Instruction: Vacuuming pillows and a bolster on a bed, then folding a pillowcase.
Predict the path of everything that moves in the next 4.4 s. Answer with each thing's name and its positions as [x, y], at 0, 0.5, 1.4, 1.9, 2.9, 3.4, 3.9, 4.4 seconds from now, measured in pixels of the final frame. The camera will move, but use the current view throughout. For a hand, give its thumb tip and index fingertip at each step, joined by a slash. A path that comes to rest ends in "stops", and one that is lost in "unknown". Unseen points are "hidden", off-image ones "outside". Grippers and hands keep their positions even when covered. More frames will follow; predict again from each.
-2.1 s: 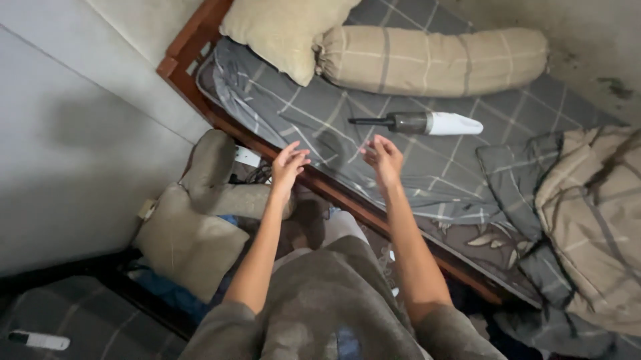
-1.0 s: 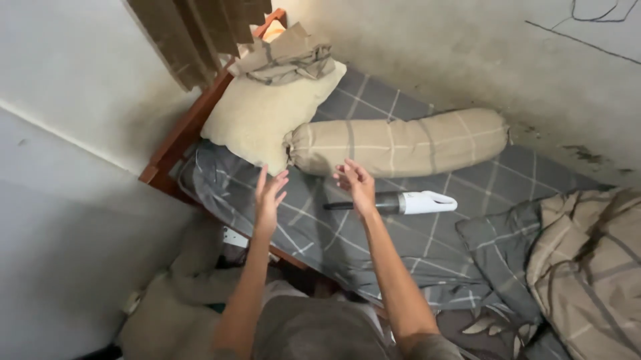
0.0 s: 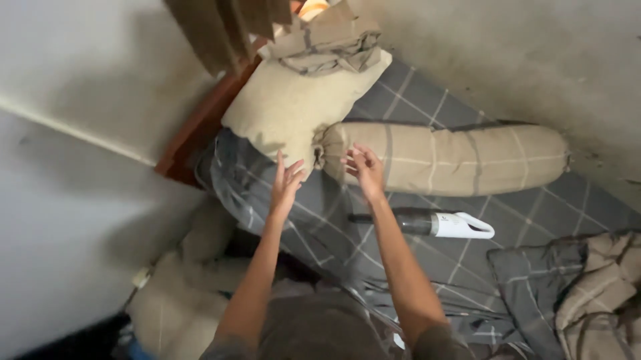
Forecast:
cream pillow with orange stripe: [301, 102] [301, 102] [301, 102] [316, 94] [295, 129] [290, 140] stops
beige plaid pillowcase: [329, 42] [329, 42] [329, 42] [329, 42] [329, 42] [296, 93] [297, 136] [294, 142]
left hand: [300, 172]/[278, 154] [303, 120]/[291, 106] [304, 129]/[302, 112] [286, 131]/[289, 113] [294, 191]/[294, 184] [295, 192]/[293, 183] [295, 180]/[291, 182] [286, 184]/[283, 181]
right hand: [357, 151]/[354, 144] [345, 114]/[345, 108] [306, 127]/[313, 107] [304, 126]/[305, 107] [311, 140]/[312, 126] [301, 149]/[300, 138] [299, 188]/[295, 182] [299, 196]/[294, 189]

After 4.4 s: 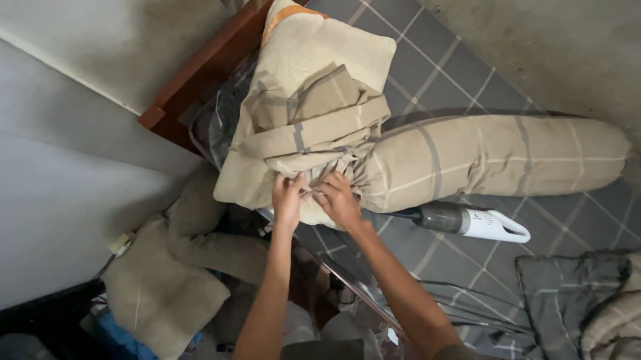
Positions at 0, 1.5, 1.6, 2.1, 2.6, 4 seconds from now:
beige plaid pillowcase: [316, 128] [342, 172] [349, 172] [416, 213] [464, 323] outside
left hand: [302, 176]/[298, 173] [358, 139]/[367, 138] [373, 143]/[368, 120] [453, 193]/[464, 168] [544, 306]/[536, 291] outside
right hand: [317, 194]/[313, 186] [387, 158]/[390, 149] [399, 153]/[399, 145] [473, 223]/[481, 205] [503, 352]/[522, 340] outside

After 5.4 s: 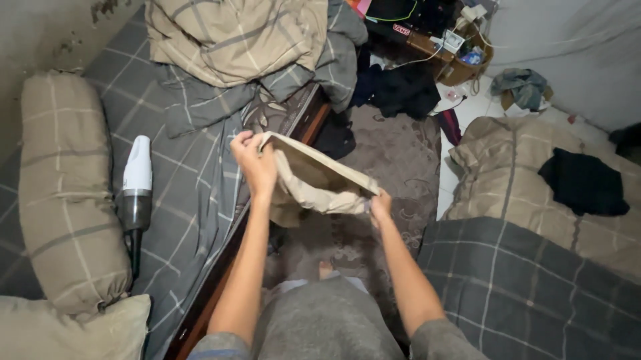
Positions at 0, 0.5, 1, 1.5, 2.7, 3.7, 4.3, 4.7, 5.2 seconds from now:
beige plaid pillowcase: [316, 185] [322, 189] [312, 185] [303, 182] [309, 166] [318, 195] [328, 183] [319, 200] [305, 138]
left hand: [267, 141]/[263, 134] [285, 179]/[288, 173] [255, 170]/[255, 157] [254, 169]/[259, 169] [248, 146]/[247, 141] [250, 164]/[254, 162] [268, 141]/[263, 132] [262, 196]/[260, 194] [251, 181]/[254, 175]
right hand: [373, 194]/[370, 184] [359, 180]/[349, 168] [371, 156]/[366, 149] [391, 162]/[387, 157] [414, 137]/[416, 118] [401, 153]/[398, 138] [395, 140]/[392, 126] [392, 164]/[393, 162] [383, 154]/[369, 146]

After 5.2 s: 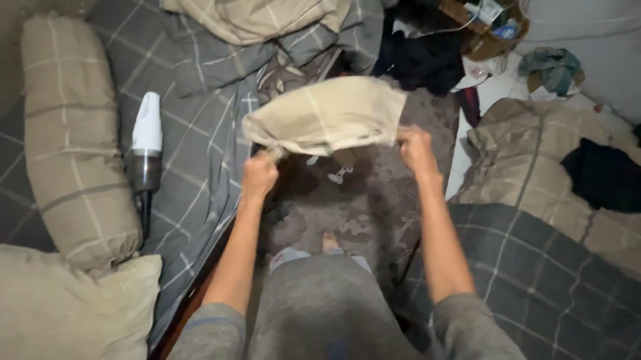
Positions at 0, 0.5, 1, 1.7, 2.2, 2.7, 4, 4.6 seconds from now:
beige plaid pillowcase: [325, 118] [326, 169] [295, 156] [219, 181] [158, 280] [106, 300] [61, 232] [65, 227]
left hand: [265, 160]/[270, 153] [267, 150]/[264, 145] [280, 143]/[281, 140] [228, 185]/[223, 176] [142, 278]/[144, 270] [116, 303]/[101, 294] [62, 225]/[68, 224] [53, 216]/[57, 213]
right hand: [407, 141]/[393, 131] [385, 133]/[376, 123] [309, 147]/[295, 124] [236, 178]/[229, 169] [153, 275]/[159, 268] [115, 277]/[109, 272] [70, 207]/[58, 202] [86, 206]/[75, 196]

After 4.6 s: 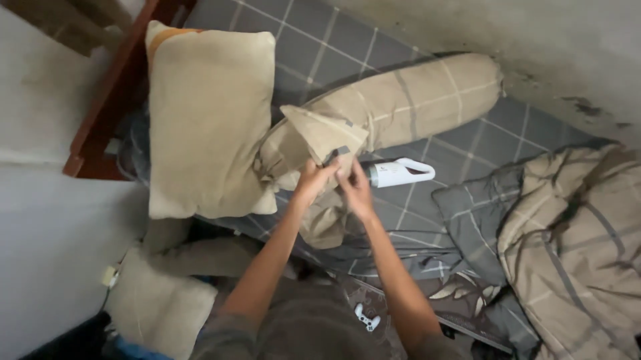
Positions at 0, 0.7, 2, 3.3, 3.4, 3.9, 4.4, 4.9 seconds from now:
beige plaid pillowcase: [325, 160] [302, 158] [350, 168] [374, 178] [378, 178] [392, 168] [404, 154] [373, 156]
white and grey handheld vacuum: [375, 176] [375, 176] [403, 176] [437, 188] stops
left hand: [338, 161]/[338, 156] [312, 161]/[306, 154] [365, 193]/[372, 170] [372, 189]/[370, 175] [375, 184]/[372, 170] [406, 168]/[404, 164] [402, 193]/[420, 148] [359, 156]/[346, 142]
right hand: [344, 171]/[351, 156] [361, 180]/[363, 175] [398, 172]/[411, 178] [381, 189]/[381, 193] [385, 190]/[388, 190] [401, 175]/[403, 166] [412, 157]/[417, 146] [385, 154]/[390, 163]

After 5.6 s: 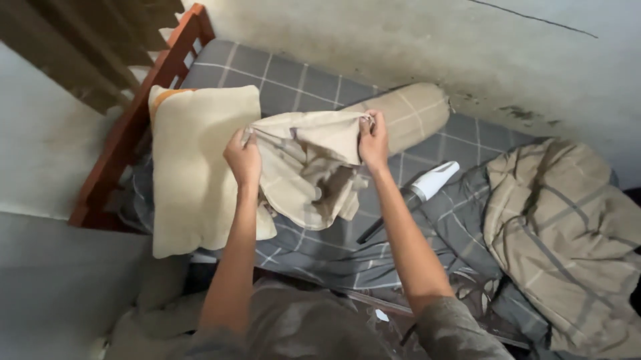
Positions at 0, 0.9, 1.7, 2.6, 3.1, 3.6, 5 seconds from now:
beige plaid pillowcase: [309, 165] [303, 166] [277, 131] [288, 150] [292, 155] [294, 157] [299, 124]
left hand: [253, 133]/[249, 128] [273, 151]/[266, 137] [206, 122]/[215, 117] [192, 135]/[200, 124] [227, 151]/[222, 150] [222, 151]/[219, 150] [218, 113]/[218, 106]
right hand: [363, 115]/[363, 115] [339, 141]/[333, 145] [324, 89]/[317, 85] [378, 116]/[360, 107] [353, 135]/[355, 132] [362, 130]/[356, 129] [371, 108]/[377, 92]

